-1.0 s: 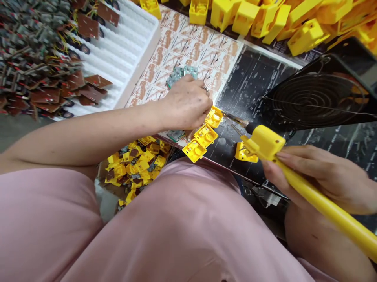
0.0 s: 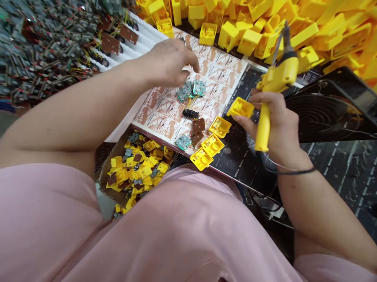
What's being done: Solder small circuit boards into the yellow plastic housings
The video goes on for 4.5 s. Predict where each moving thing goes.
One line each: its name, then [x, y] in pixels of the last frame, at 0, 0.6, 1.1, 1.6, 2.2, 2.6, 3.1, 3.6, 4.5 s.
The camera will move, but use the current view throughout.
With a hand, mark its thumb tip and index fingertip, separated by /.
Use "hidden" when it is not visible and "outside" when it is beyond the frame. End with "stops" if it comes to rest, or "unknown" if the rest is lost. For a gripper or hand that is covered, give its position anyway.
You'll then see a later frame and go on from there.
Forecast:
yellow soldering gun: [272, 90] [213, 75] [230, 73] [236, 71] [248, 72] [231, 98] [246, 104] [317, 164] [278, 161]
yellow plastic housing: [240, 109] [229, 117] hidden hidden hidden hidden [231, 112] [225, 121] [223, 124]
wired green and brown circuit boards: [199, 88] [200, 87] [213, 86] [218, 89] [222, 89] [203, 112] hidden hidden hidden
wired green and brown circuit boards: [185, 92] [187, 88] [165, 82] [161, 82] [157, 83] stops
left hand: [186, 72]/[194, 73] [181, 113]/[190, 110] [165, 99]/[163, 99] [200, 95]/[211, 88] [196, 93]/[199, 96] [205, 100]/[213, 114] [188, 103]/[193, 103] [212, 114]/[215, 114] [217, 114]/[216, 115]
right hand: [233, 120]/[246, 102] [202, 100]/[200, 78] [214, 95]/[216, 75] [216, 97]/[218, 79] [223, 94]/[227, 79] [210, 118]/[205, 110] [226, 117]/[228, 106] [286, 152]/[324, 121] [255, 152]/[265, 155]

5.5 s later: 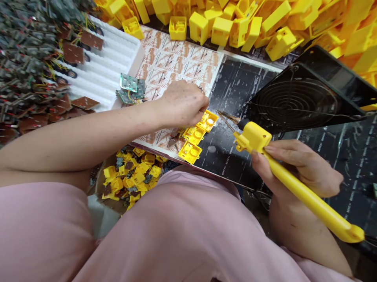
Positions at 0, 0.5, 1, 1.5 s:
yellow soldering gun: [274, 163] [274, 166] [274, 168] [258, 167]

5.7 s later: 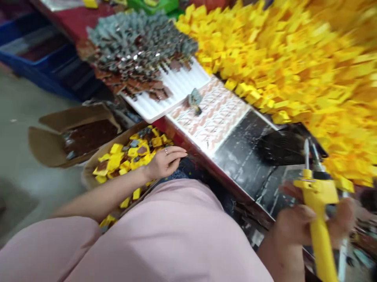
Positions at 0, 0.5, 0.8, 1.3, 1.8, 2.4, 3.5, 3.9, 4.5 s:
yellow soldering gun: [318, 215] [309, 199] [310, 197] [309, 196] [299, 194] [265, 181] [240, 153] [249, 154] [251, 159]
yellow plastic housing: hidden hidden hidden hidden hidden [230, 167] [223, 150] [238, 161] [241, 166]
yellow plastic housing: hidden hidden hidden hidden hidden hidden [232, 128] [229, 153] [232, 159]
yellow plastic housing: hidden hidden hidden hidden hidden hidden hidden [218, 130] [216, 144]
bunch of yellow housings: hidden [270, 102] [270, 96] [230, 115] [226, 105] stops
left hand: [177, 159]/[186, 157] [270, 103]/[279, 96] [279, 104]/[285, 90] [239, 118]/[247, 110] [227, 133]/[234, 126] [226, 136]/[217, 136] [229, 131]/[235, 125] [223, 137]/[220, 127] [220, 153]/[221, 137]
right hand: [291, 197]/[337, 191] [286, 183]/[290, 185] [289, 184]/[291, 184] [287, 184]/[292, 185] [278, 185]/[283, 185] [236, 175]/[251, 172] [218, 158]/[226, 148] [222, 164]/[235, 149] [227, 166]/[236, 153]

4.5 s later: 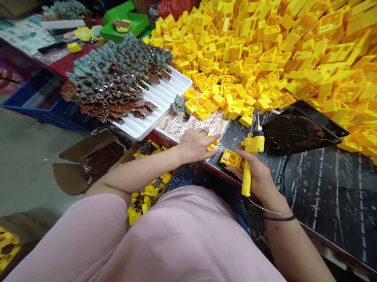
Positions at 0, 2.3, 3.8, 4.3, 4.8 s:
yellow soldering gun: [250, 154] [286, 188] [273, 185] [272, 185] [270, 189]
yellow plastic housing: [213, 144] [211, 152] stops
left hand: [218, 153]/[216, 136] [206, 144]/[204, 147] [206, 143]/[203, 147] [207, 145]/[204, 148] [206, 147]/[202, 150]
right hand: [227, 166]/[232, 151] [269, 176]/[283, 160] [256, 175]/[260, 175] [253, 177]/[261, 171] [252, 182]/[255, 183]

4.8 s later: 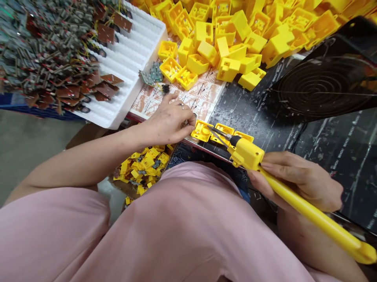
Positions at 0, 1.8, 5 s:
yellow plastic housing: [222, 134] [222, 134] [220, 126]
left hand: [193, 127]/[191, 130] [193, 122]/[193, 126] [211, 115]/[211, 119]

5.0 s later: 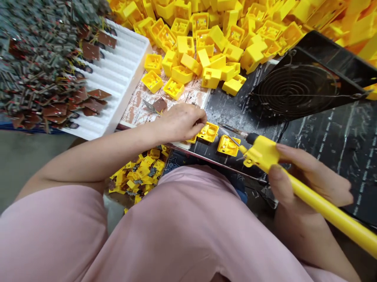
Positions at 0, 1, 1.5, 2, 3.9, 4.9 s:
yellow soldering gun: hidden [270, 173] [273, 168] [262, 151] hidden hidden
wired green and brown circuit boards: [154, 107] [154, 107] [154, 107] [189, 116] [162, 104] hidden
left hand: [199, 122]/[200, 124] [200, 120]/[197, 122] [180, 103]/[183, 104] [189, 112]/[194, 110] [195, 129]/[191, 132] [193, 128]/[191, 128]

